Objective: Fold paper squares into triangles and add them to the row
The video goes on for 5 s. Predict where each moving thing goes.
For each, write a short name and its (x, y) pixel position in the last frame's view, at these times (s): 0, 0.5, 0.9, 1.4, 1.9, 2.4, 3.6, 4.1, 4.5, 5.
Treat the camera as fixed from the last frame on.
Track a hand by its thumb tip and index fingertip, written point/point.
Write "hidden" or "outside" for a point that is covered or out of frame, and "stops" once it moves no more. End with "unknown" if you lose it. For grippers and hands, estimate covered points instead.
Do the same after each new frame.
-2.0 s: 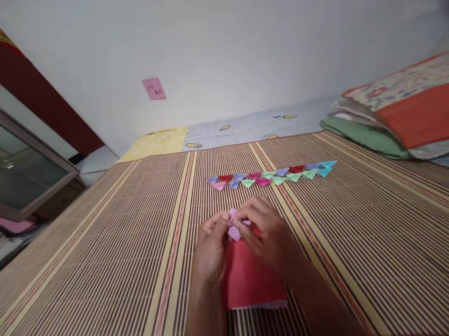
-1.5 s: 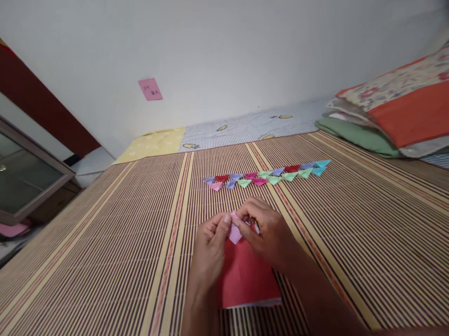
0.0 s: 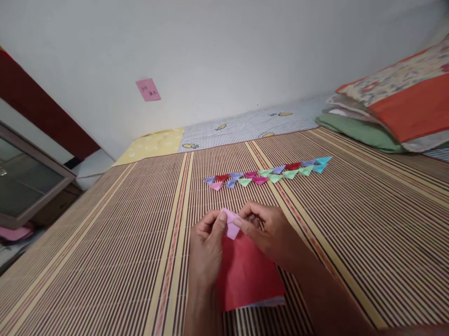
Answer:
pink folded paper: (231, 225) (231, 225) (235, 229) (238, 225) (231, 225) (234, 223) (238, 210) (233, 213) (226, 218) (226, 220)
left hand: (227, 212)/(234, 217) (226, 214)/(232, 214) (240, 220)/(230, 201) (237, 217)/(242, 224) (230, 215)/(231, 224) (231, 216)/(230, 221) (241, 218)/(236, 226) (227, 208)/(236, 212) (224, 210)/(224, 208) (229, 213)/(225, 218)
right hand: (235, 218)/(243, 228) (239, 218)/(244, 231) (236, 216)/(235, 223) (242, 208)/(242, 218) (235, 217)/(238, 226) (234, 223)/(238, 232) (241, 217)/(247, 224) (246, 212)/(232, 213) (239, 215)/(227, 210) (241, 215)/(229, 211)

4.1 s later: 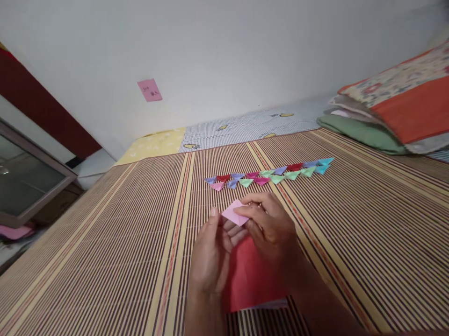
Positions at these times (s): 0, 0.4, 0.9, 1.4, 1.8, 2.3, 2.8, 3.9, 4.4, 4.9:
pink folded paper: (235, 214) (228, 218) (228, 221) (236, 224) (235, 228) (225, 219) (235, 216) (240, 218) (240, 222) (230, 216)
left hand: (230, 208)/(238, 213) (226, 211)/(226, 208) (231, 213)/(227, 218) (242, 216)/(244, 223) (228, 215)/(230, 221) (224, 213)/(223, 220) (235, 217)/(238, 212) (246, 221)/(241, 213) (241, 218)/(241, 218) (226, 213)/(226, 216)
right hand: (248, 212)/(234, 213) (241, 215)/(229, 210) (243, 215)/(231, 211) (243, 211)/(240, 220) (245, 215)/(233, 210) (231, 222)/(228, 231) (237, 217)/(241, 225) (246, 206)/(246, 217) (245, 209)/(246, 222) (237, 224)/(244, 228)

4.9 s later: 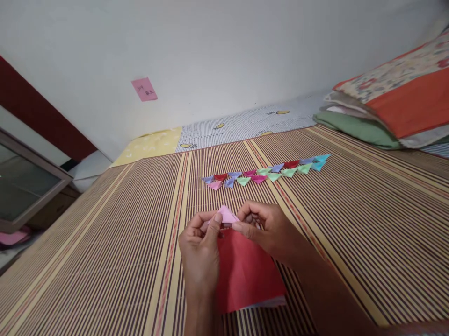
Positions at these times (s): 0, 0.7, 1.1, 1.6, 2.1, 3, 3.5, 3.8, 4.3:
pink folded paper: (226, 216) (225, 214) (222, 212) (226, 213) (239, 217) (230, 218) (234, 235) outside hidden
left hand: (222, 213)/(222, 216) (223, 212)/(221, 213) (218, 212)/(216, 209) (224, 212)/(222, 209) (234, 215)/(236, 220) (229, 216)/(230, 221) (234, 231)/(237, 239) outside unknown
right hand: (233, 224)/(240, 228) (234, 214)/(239, 227) (235, 216)/(232, 223) (235, 212)/(233, 213) (241, 206)/(241, 215) (233, 221)/(235, 232) (244, 240)/(247, 255) outside unknown

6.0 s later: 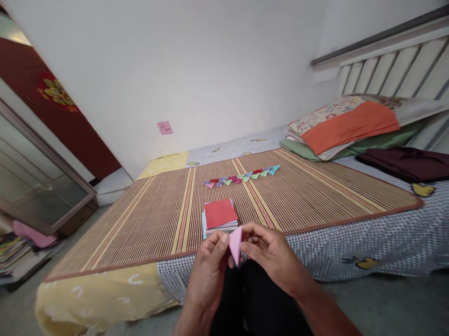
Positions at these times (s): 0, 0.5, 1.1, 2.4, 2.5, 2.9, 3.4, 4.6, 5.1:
pink folded paper: (236, 244) (242, 244) (238, 244) (240, 243) (241, 245) (241, 249) (236, 241) (240, 252) (240, 260)
left hand: (231, 232)/(232, 251) (235, 235)/(237, 248) (238, 235)/(246, 241) (244, 239)/(248, 244) (242, 239)/(244, 249) (245, 244)/(244, 260) (246, 250)/(247, 255) (243, 248)/(240, 260) (242, 251)/(238, 263)
right hand: (238, 241)/(237, 244) (245, 243)/(236, 238) (245, 242)/(236, 244) (238, 234)/(240, 244) (237, 234)/(241, 244) (235, 231)/(245, 244) (239, 239)/(249, 254) (241, 245)/(234, 245) (241, 247)/(236, 250)

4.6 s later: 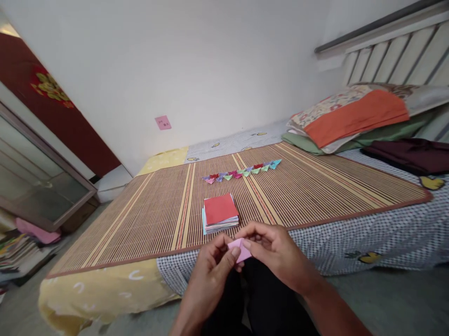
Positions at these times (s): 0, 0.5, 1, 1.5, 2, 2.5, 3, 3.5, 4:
pink folded paper: (240, 249) (240, 257) (243, 260) (244, 256) (228, 239) (223, 237) (220, 234) (219, 236) (221, 241)
left hand: (243, 245)/(240, 258) (242, 249)/(238, 261) (246, 249)/(240, 268) (238, 255)/(243, 248) (227, 247)/(225, 238) (225, 246)/(223, 238) (218, 240)/(221, 245) (217, 241)/(219, 244) (220, 239)/(217, 246)
right hand: (241, 241)/(234, 241) (241, 244)/(236, 248) (236, 244)/(243, 255) (236, 234)/(245, 244) (238, 241)/(236, 240) (231, 241)/(228, 246) (227, 236)/(227, 245) (229, 236)/(228, 247) (224, 236)/(228, 247)

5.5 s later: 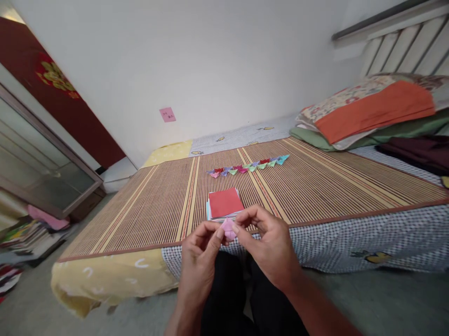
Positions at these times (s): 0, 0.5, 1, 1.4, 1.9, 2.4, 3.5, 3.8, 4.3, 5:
pink folded paper: (229, 230) (228, 235) (233, 240) (235, 228) (235, 227) (237, 231) (231, 223) (230, 222) (226, 220) (226, 227)
left hand: (224, 227)/(229, 233) (227, 232)/(229, 240) (235, 236)/(229, 241) (238, 229)/(237, 230) (241, 227)/(238, 228) (237, 237)/(236, 228) (233, 229)/(229, 230) (232, 225)/(227, 226) (228, 220)/(220, 218) (230, 225)/(229, 232)
right hand: (231, 224)/(237, 226) (232, 230)/(239, 245) (234, 233)/(243, 242) (237, 230)/(242, 235) (245, 225)/(241, 230) (250, 232)/(239, 233) (238, 226)/(239, 233) (237, 223)/(238, 232) (231, 218)/(232, 222) (231, 225)/(234, 236)

